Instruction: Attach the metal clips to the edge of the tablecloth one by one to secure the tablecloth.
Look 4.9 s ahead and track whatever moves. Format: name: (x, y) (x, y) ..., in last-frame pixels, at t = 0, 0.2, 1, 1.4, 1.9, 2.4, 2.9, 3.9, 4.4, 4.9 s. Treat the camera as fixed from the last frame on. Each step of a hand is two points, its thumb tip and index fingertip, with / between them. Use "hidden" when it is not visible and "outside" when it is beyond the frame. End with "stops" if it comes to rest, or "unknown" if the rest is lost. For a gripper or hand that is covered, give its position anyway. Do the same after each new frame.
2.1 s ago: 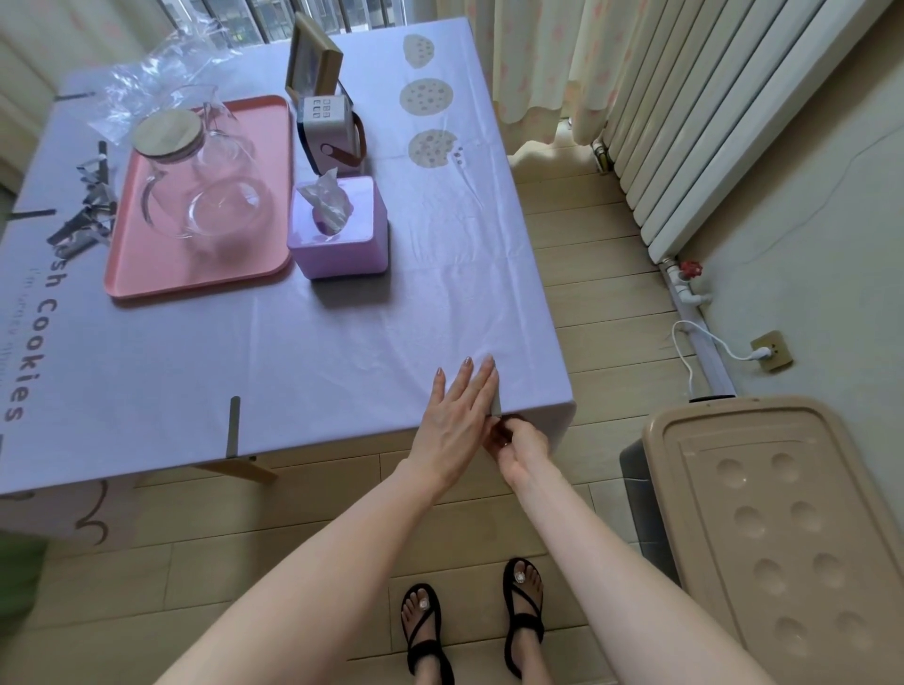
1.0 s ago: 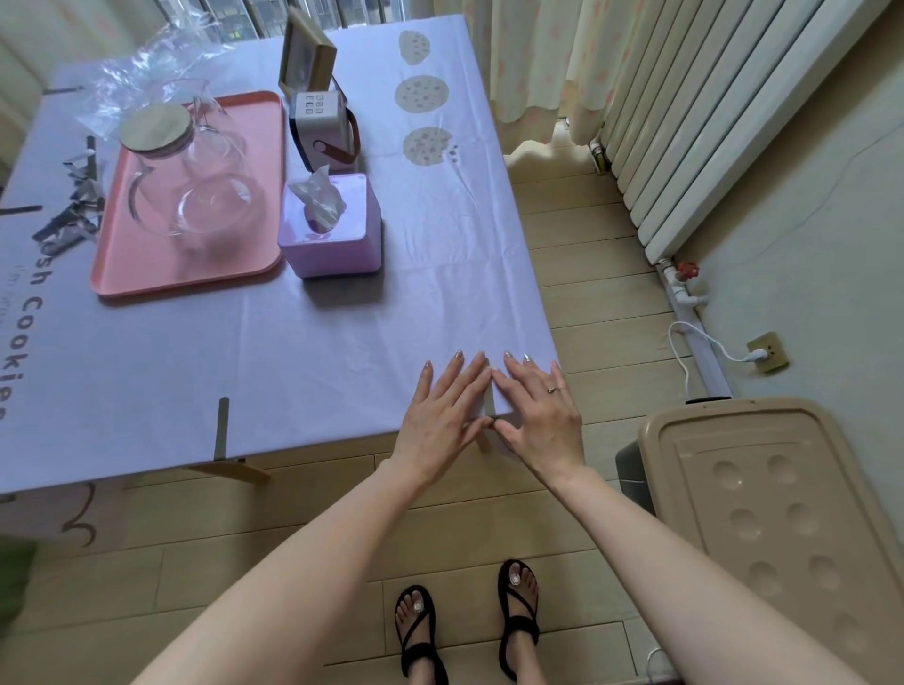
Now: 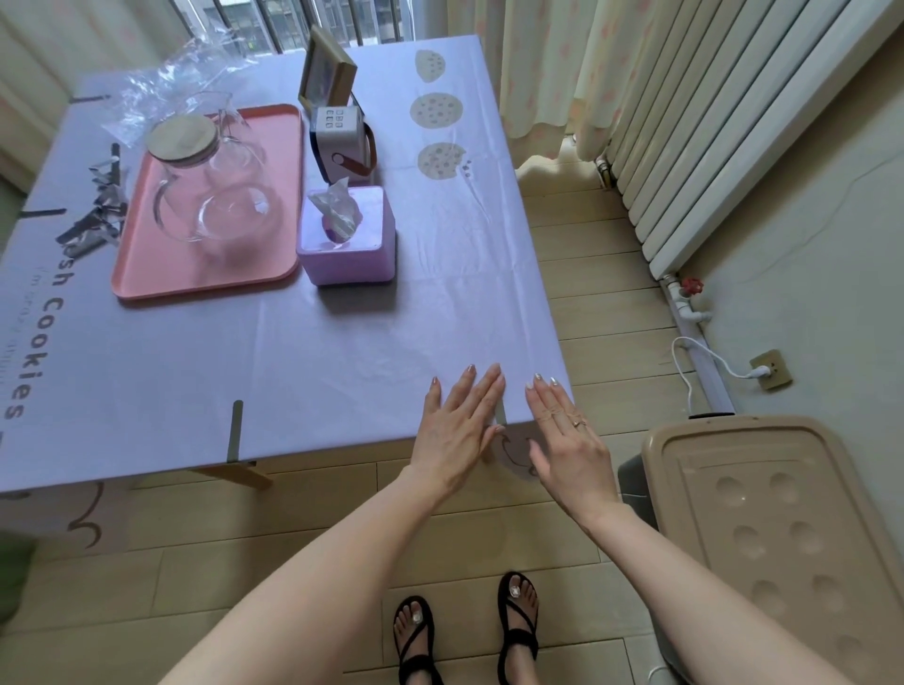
metal tablecloth clip: hidden hidden hidden hidden hidden hidden (107, 243) (272, 230) (482, 251) (521, 214)
metal tablecloth clip: hidden hidden hidden hidden hidden hidden (90, 247) (261, 238) (446, 251) (455, 230)
metal tablecloth clip: hidden hidden hidden hidden hidden hidden (89, 247) (260, 238) (446, 250) (455, 229)
left hand: (494, 425)/(492, 390) (495, 427)/(491, 394) (444, 395)/(441, 366) (224, 341)/(229, 325) (62, 281)/(61, 277) (86, 244)/(85, 222) (76, 254)/(80, 257) (276, 268)/(282, 269) (460, 267)/(460, 276) (458, 260)/(457, 260)
right hand: (535, 447)/(531, 390) (539, 450)/(531, 391) (508, 410)/(487, 372) (321, 346)/(308, 313) (105, 262)/(107, 246) (106, 241)/(70, 223) (130, 247)/(111, 243) (274, 244)/(266, 236) (475, 262)/(477, 239) (535, 219)/(527, 215)

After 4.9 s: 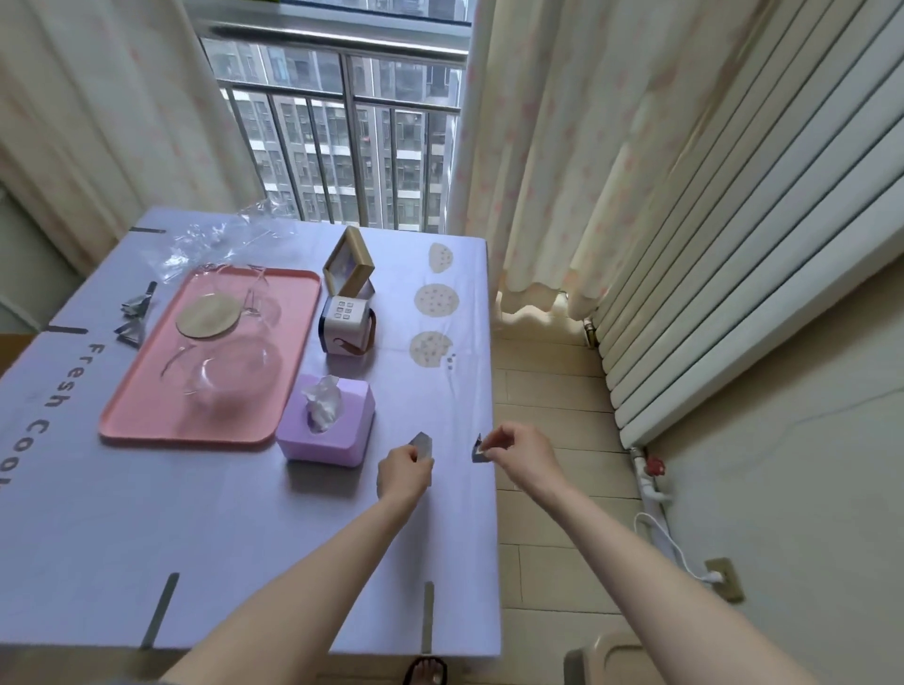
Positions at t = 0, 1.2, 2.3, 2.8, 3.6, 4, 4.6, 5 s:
metal tablecloth clip: (479, 451) (427, 354) (423, 322) (461, 344) (480, 362) (483, 362) (487, 367) (493, 374)
metal tablecloth clip: (421, 446) (391, 381) (378, 384) stops
metal tablecloth clip: (421, 446) (391, 380) (377, 382) stops
left hand: (420, 468)/(418, 475) (435, 412)/(432, 384) (432, 356)/(404, 363) (477, 370)/(444, 376) (482, 381)/(448, 387) (483, 387)/(450, 386) (481, 397)/(459, 370) (481, 396)/(466, 373)
right hand: (490, 458)/(484, 453) (436, 358)/(432, 357) (441, 322)/(437, 327) (475, 351)/(477, 346) (490, 365)/(498, 362) (495, 365)/(505, 364) (498, 371)/(506, 370) (504, 383)/(515, 376)

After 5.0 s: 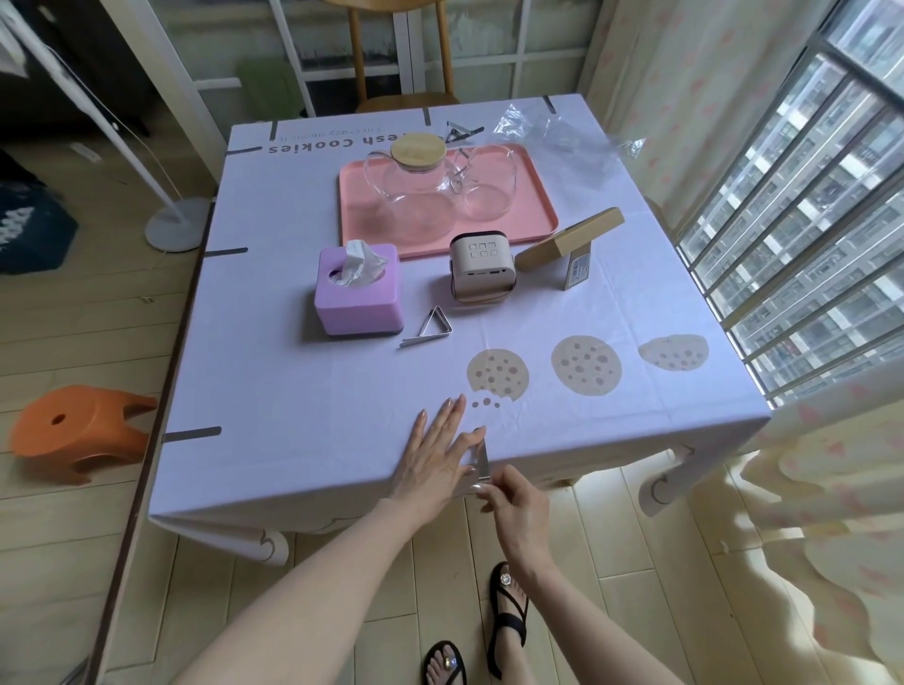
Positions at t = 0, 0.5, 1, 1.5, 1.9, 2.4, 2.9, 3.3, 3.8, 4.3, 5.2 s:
metal tablecloth clip: (482, 463) (482, 468) (482, 472) (483, 472) (482, 472) (489, 473) (497, 490) (487, 482) (479, 470) (481, 483) (482, 457)
left hand: (466, 465)/(481, 430) (463, 469)/(480, 434) (458, 468)/(478, 437) (465, 459)/(478, 438) (467, 464)/(483, 438) (472, 475)/(486, 444) (473, 479)/(488, 452) (476, 482)/(488, 453) (472, 463)/(485, 434) (491, 497)/(481, 442) (490, 470)/(476, 411)
right hand: (478, 488)/(485, 499) (480, 470)/(478, 479) (485, 471)/(484, 493) (514, 501)/(501, 480) (482, 479)/(487, 478) (483, 475)/(483, 467) (486, 499)/(486, 485) (478, 485)/(488, 478) (470, 493)/(484, 473) (477, 496)/(482, 455) (477, 470)/(489, 440)

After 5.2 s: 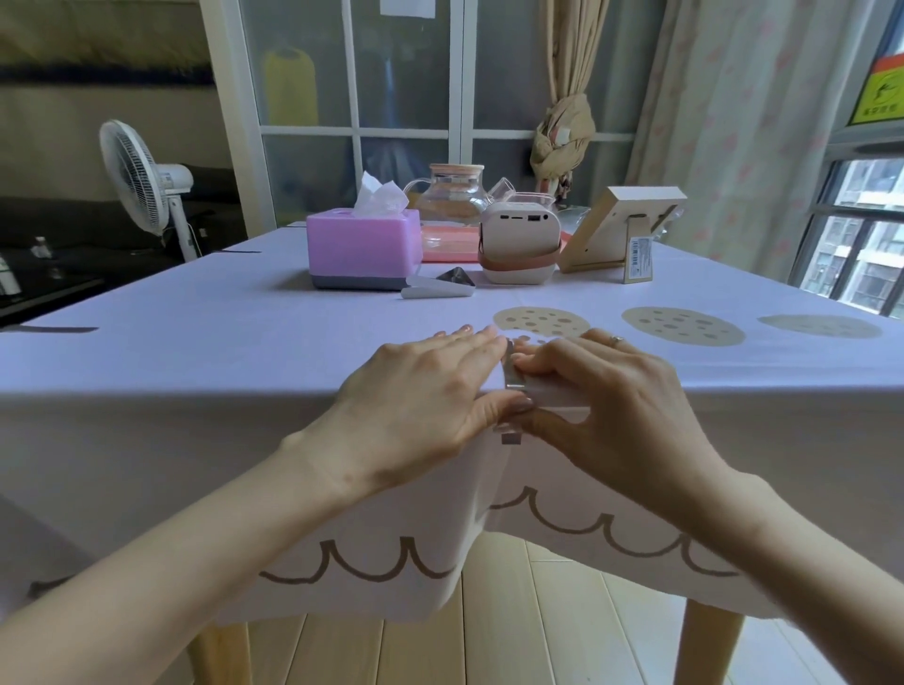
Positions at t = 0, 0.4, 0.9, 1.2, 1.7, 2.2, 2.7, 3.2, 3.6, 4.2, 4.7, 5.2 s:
metal tablecloth clip: (441, 287) (441, 287) (430, 289) (430, 271) (347, 244) (129, 271) (134, 289) (152, 301) (77, 304) (21, 409) (5, 421) outside
left hand: (529, 391)/(504, 337) (537, 391)/(518, 324) (460, 334)/(450, 302) (364, 337)/(360, 304) (202, 345)/(208, 310) (168, 352)/(176, 315) (47, 383)/(128, 326) (60, 388)/(127, 326) (50, 410)/(85, 353) (33, 406)/(40, 347) (32, 401)/(59, 362) (21, 398)/(51, 363)
right hand: (503, 411)/(526, 376) (451, 276)/(450, 264) (445, 286)/(455, 280) (443, 266)/(447, 267) (370, 240)/(365, 239) (159, 321)/(155, 301) (163, 349)/(164, 327) (116, 298)/(144, 319) (82, 338)/(81, 342) outside (56, 400)/(31, 415) (35, 403)/(30, 408)

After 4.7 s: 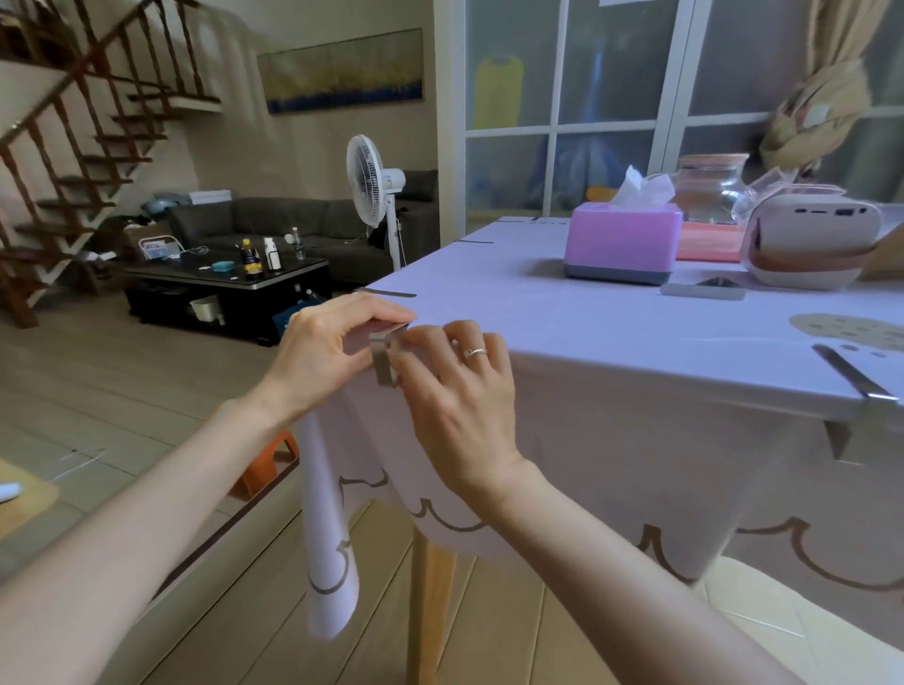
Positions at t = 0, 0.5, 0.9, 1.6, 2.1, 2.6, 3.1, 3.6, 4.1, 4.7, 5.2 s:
metal tablecloth clip: (384, 353) (378, 354) (375, 346) (379, 362) (386, 346) (391, 345) (401, 336) (403, 333) (406, 340) (409, 327) (415, 319)
left hand: (403, 341)/(413, 315) (398, 338)/(409, 315) (385, 341)/(408, 314) (383, 350)/(406, 319) (399, 354)/(420, 315) (401, 369)/(400, 311) (404, 357)/(395, 326) (409, 339)/(392, 326) (385, 330)/(393, 306) (390, 336)/(392, 304) (397, 321)/(408, 308)
right hand: (427, 343)/(407, 351) (412, 342)/(402, 346) (409, 341)/(403, 348) (402, 382)/(400, 394) (414, 367)/(416, 389) (381, 373)/(444, 323) (381, 369)/(438, 341) (395, 359)/(419, 334) (394, 377)/(421, 323) (412, 328)/(431, 335) (403, 329)/(418, 327)

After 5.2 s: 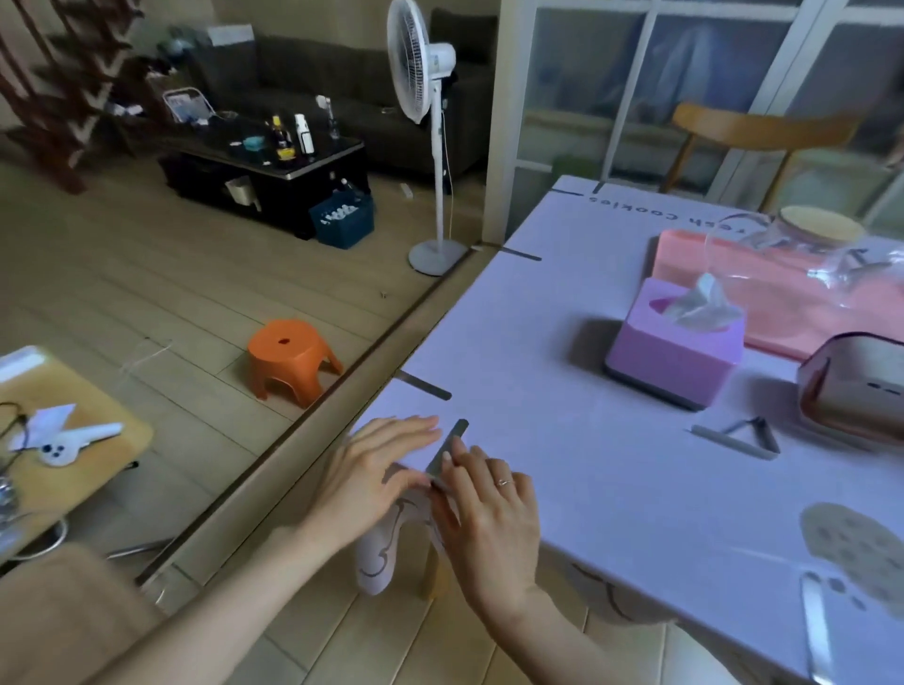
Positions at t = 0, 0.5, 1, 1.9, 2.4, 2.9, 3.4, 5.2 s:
metal tablecloth clip: (742, 438) (742, 438) (740, 438) outside outside outside outside outside
left hand: (432, 471)/(442, 434) (450, 470)/(448, 438) (495, 471)/(479, 405) outside outside outside outside outside
right hand: (436, 476)/(450, 460) (451, 495)/(446, 467) (774, 504)/(751, 456) outside outside outside outside outside

